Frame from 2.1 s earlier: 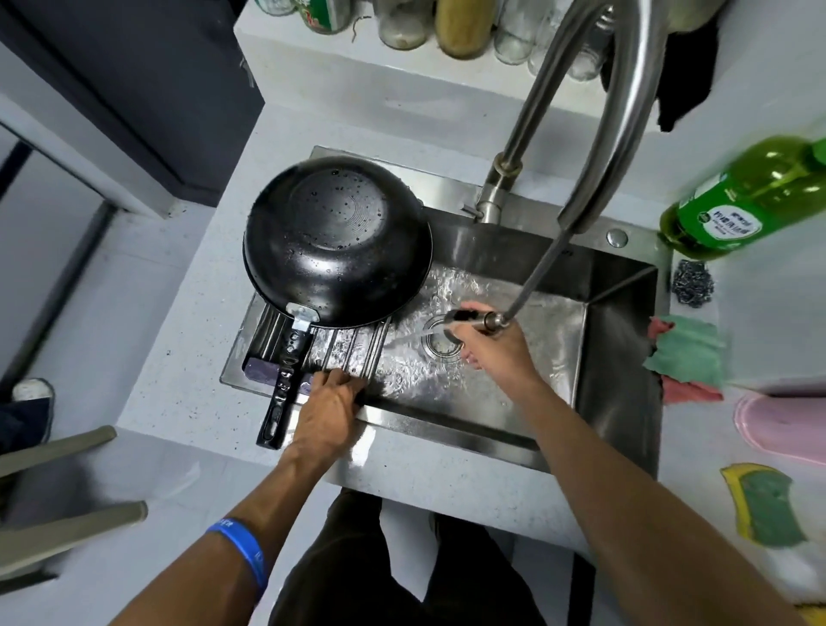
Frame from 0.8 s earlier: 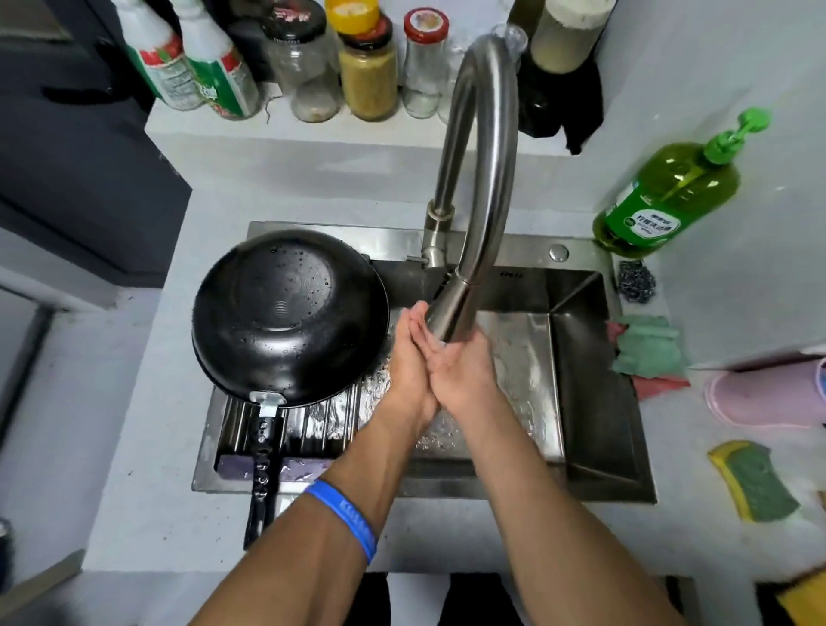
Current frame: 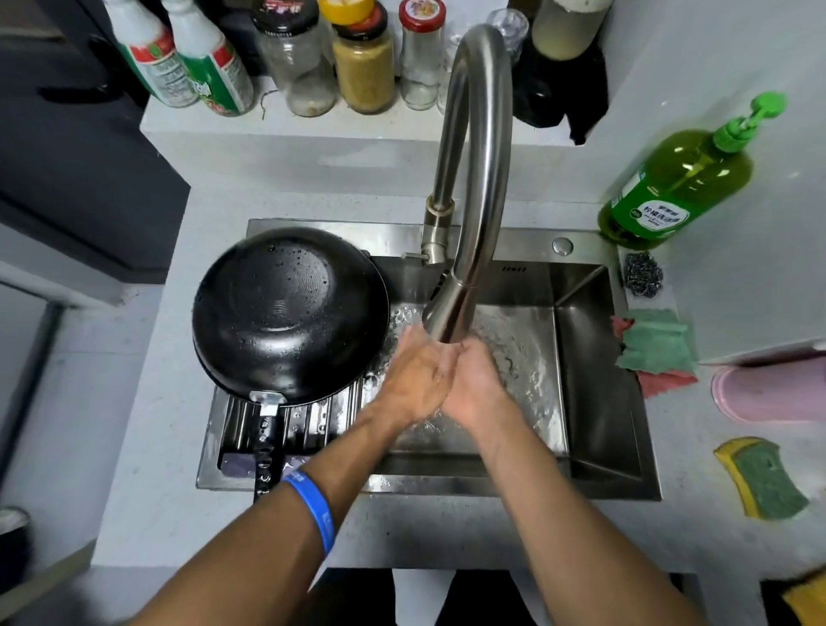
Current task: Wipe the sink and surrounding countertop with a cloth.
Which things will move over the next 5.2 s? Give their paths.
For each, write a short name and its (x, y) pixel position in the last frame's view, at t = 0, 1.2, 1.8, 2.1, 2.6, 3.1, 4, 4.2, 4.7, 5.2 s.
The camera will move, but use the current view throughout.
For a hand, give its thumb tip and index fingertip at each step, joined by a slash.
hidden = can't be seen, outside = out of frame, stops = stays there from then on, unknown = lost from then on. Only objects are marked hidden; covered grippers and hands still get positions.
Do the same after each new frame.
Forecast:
green and pink cloth: (656, 348) (656, 348) (528, 384) (482, 360) (404, 321) (434, 342) (484, 377) (492, 398) (587, 502) (567, 505)
left hand: (450, 344)/(443, 357) (474, 372)/(491, 375) (468, 383)/(472, 375) (436, 350)/(452, 345) (418, 330)/(444, 334) (442, 355)/(463, 367) (490, 384)/(482, 382) (482, 384)/(471, 394) (557, 503)/(560, 474) (510, 524)/(524, 516)
right hand: (445, 338)/(418, 339) (565, 363)/(568, 346) (518, 368)/(515, 367) (428, 339)/(429, 336) (415, 341)/(402, 342) (444, 343)/(429, 353) (485, 361)/(474, 364) (517, 382)/(509, 375) (602, 483)/(599, 460) (562, 545)/(557, 490)

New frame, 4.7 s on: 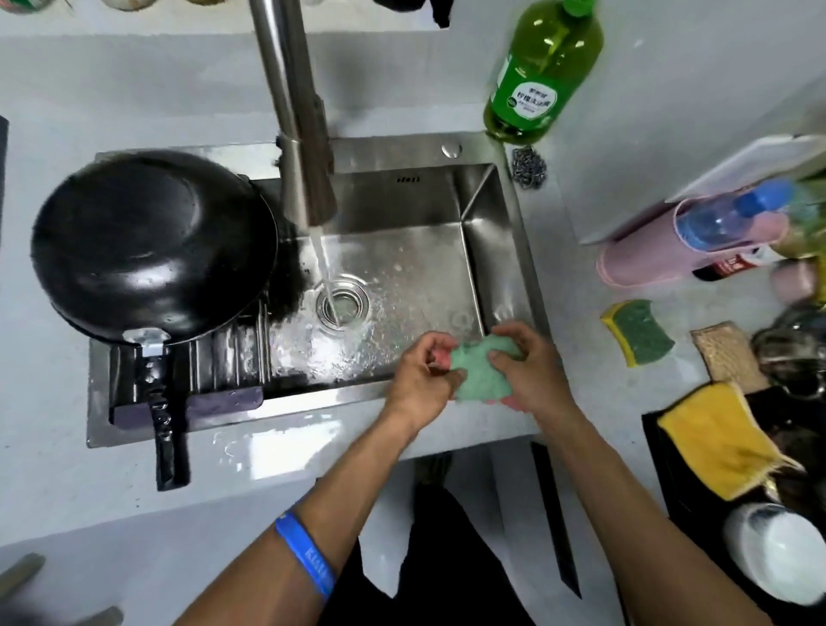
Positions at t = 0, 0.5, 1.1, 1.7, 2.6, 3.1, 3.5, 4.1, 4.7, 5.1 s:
black wok: (154, 248) (154, 248) (154, 248) (149, 244) (142, 248) (186, 260) (185, 268) stops
green and pink cloth: (481, 368) (479, 384) (411, 399) (287, 421) (122, 500) (62, 479) (41, 465) (2, 433) outside outside
left hand: (457, 376)/(456, 349) (422, 409)/(433, 398) (301, 419)/(311, 412) (179, 442)/(156, 441) (170, 460)/(150, 458) (148, 486)/(133, 467) (79, 487)/(84, 462) outside outside (18, 289)/(3, 246)
right hand: (498, 353)/(494, 333) (474, 420)/(468, 374) (409, 420)/(403, 377) (307, 448)/(306, 403) (167, 452)/(165, 432) (218, 464)/(233, 437) (146, 497)/(142, 480) (68, 472)/(35, 432) outside (8, 229)/(24, 194)

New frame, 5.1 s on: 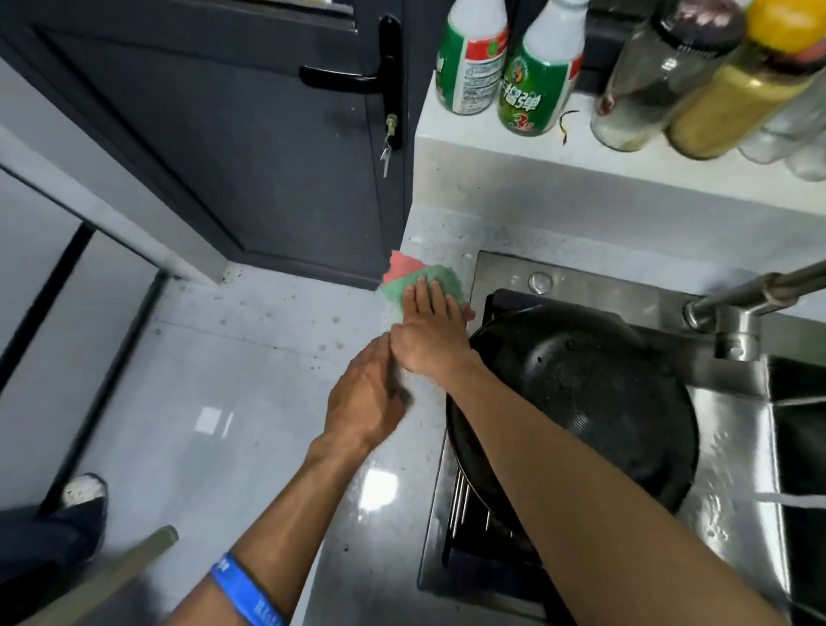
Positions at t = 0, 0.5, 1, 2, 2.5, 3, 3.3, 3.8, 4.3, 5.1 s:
green and pink cloth: (422, 284) (473, 233) (511, 242) (601, 274) (756, 525) hidden hidden hidden outside outside
left hand: (406, 389)/(400, 335) (415, 341)/(420, 283) (414, 372)/(417, 288) (421, 377)/(418, 289) (675, 518)/(701, 504) outside (805, 512)/outside (790, 520)/(774, 495) outside outside
right hand: (403, 317)/(414, 280) (453, 241)/(464, 227) (510, 250)/(511, 242) (606, 289)/(597, 268) (788, 534)/(775, 513) (808, 478)/(792, 487) (800, 501)/(735, 466) (774, 519)/(784, 520) outside outside

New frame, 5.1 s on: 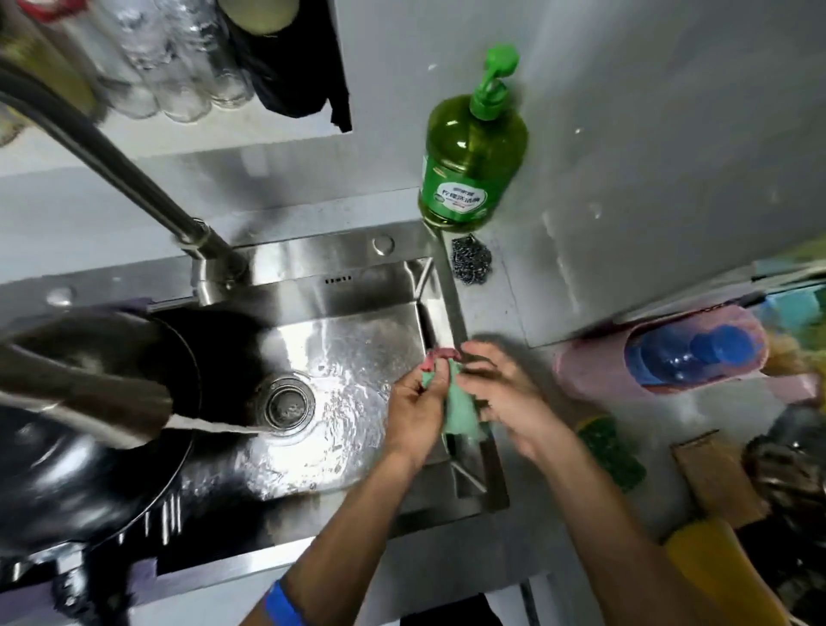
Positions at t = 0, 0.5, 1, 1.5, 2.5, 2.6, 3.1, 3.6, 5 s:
green and pink cloth: (454, 398) (502, 319) (490, 276) (467, 240) (427, 217) (412, 227) (419, 238) (391, 216) (237, 448)
steel wool scrubber: (471, 259) (471, 259) (461, 304) (500, 334) stops
green dish soap pump bottle: (471, 157) (471, 157) (471, 157) (471, 157) (443, 110) (463, 129) (476, 159) stops
left hand: (450, 367)/(466, 365) (470, 296)/(475, 264) (451, 318)/(453, 313) (454, 249)/(447, 226) (437, 15)/outside (462, 50)/(459, 29) (393, 146)/(380, 123) (273, 243)/(270, 230) (232, 401)/(250, 411)
right hand: (449, 383)/(453, 353) (465, 338)/(473, 315) (478, 282)/(472, 275) (456, 262)/(456, 265) (395, 248)/(401, 227) (386, 261)/(394, 231) (377, 253)/(373, 221) (359, 240)/(364, 207) (240, 422)/(239, 404)

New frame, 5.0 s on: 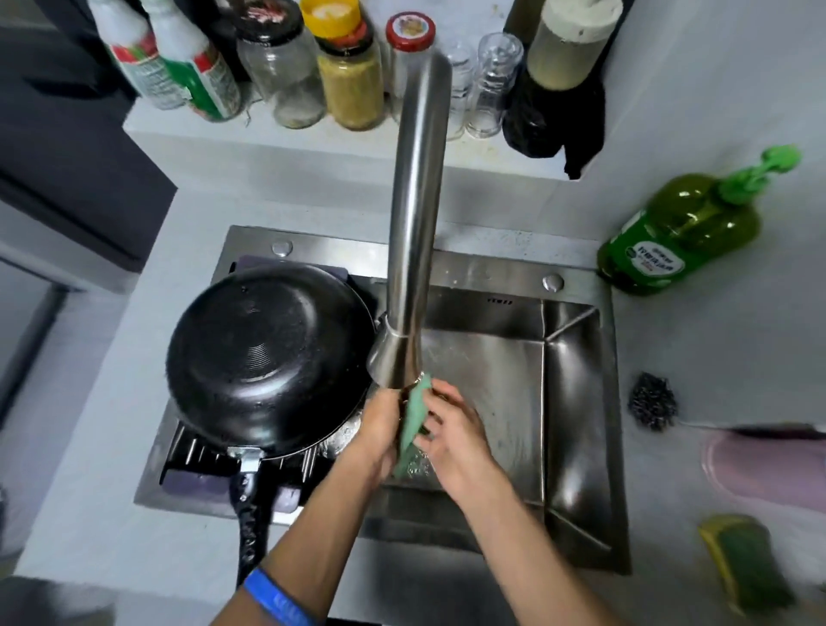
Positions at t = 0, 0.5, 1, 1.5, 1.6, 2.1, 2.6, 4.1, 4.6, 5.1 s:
green and pink cloth: (413, 419) (410, 417) (407, 414) (403, 412) (395, 414) (402, 407) (392, 407) (415, 403) (467, 434) (568, 423)
left hand: (419, 378)/(439, 392) (395, 404)/(408, 385) (401, 393)/(411, 400) (396, 383)/(408, 382) (395, 375)/(413, 386) (402, 389)/(414, 406) (359, 313)/(388, 316) (359, 413)/(373, 407) (477, 458)/(468, 412) (564, 433)/(563, 415)
right hand: (418, 398)/(419, 383) (400, 384)/(402, 372) (400, 383)/(382, 392) (396, 378)/(392, 389) (391, 374)/(379, 391) (392, 390)/(380, 393) (388, 386)/(369, 382) (404, 378)/(398, 388) (465, 392)/(460, 411) (593, 400)/(571, 402)

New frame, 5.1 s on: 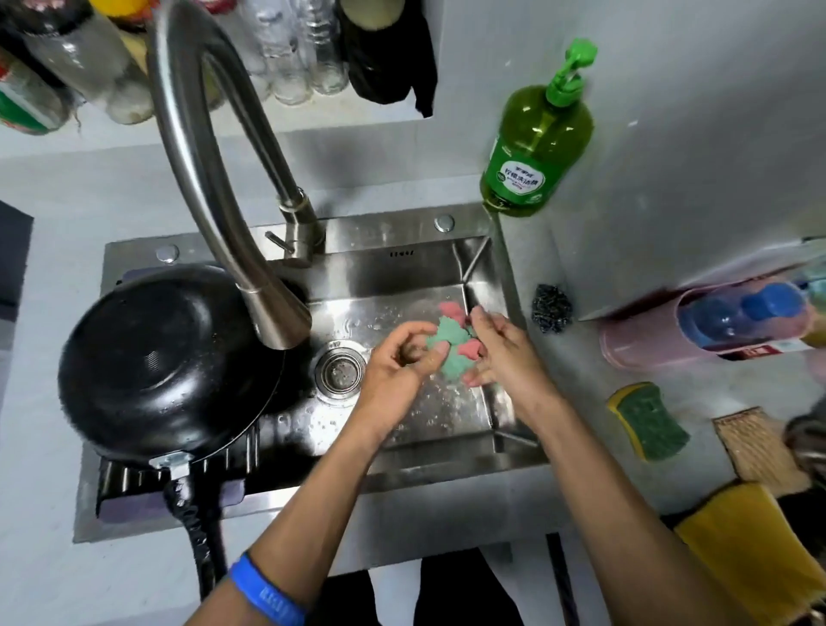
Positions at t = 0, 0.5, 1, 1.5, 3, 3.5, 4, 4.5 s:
green and pink cloth: (454, 342) (494, 331) (532, 343) (634, 349) (584, 383) (555, 312) (538, 299) (538, 299)
steel pull-out faucet spray head: (276, 314) (276, 314) (276, 314) (276, 314) (276, 314) (276, 314) (276, 314) (333, 304)
steel wool scrubber: (551, 307) (551, 307) (551, 307) (551, 307) (553, 305) (530, 243) stops
left hand: (451, 351)/(445, 335) (484, 331)/(466, 338) (521, 350)/(507, 330) (587, 341)/(578, 332) (551, 355)/(564, 316) (492, 330)/(488, 303) (338, 384)/(345, 362) (282, 251)/(269, 243)
right hand: (470, 315)/(459, 323) (519, 314)/(516, 296) (553, 334)/(556, 329) (684, 350)/(700, 340) (554, 416)/(552, 402) (526, 331)/(529, 306) (344, 324)/(342, 285) (303, 282)/(317, 309)

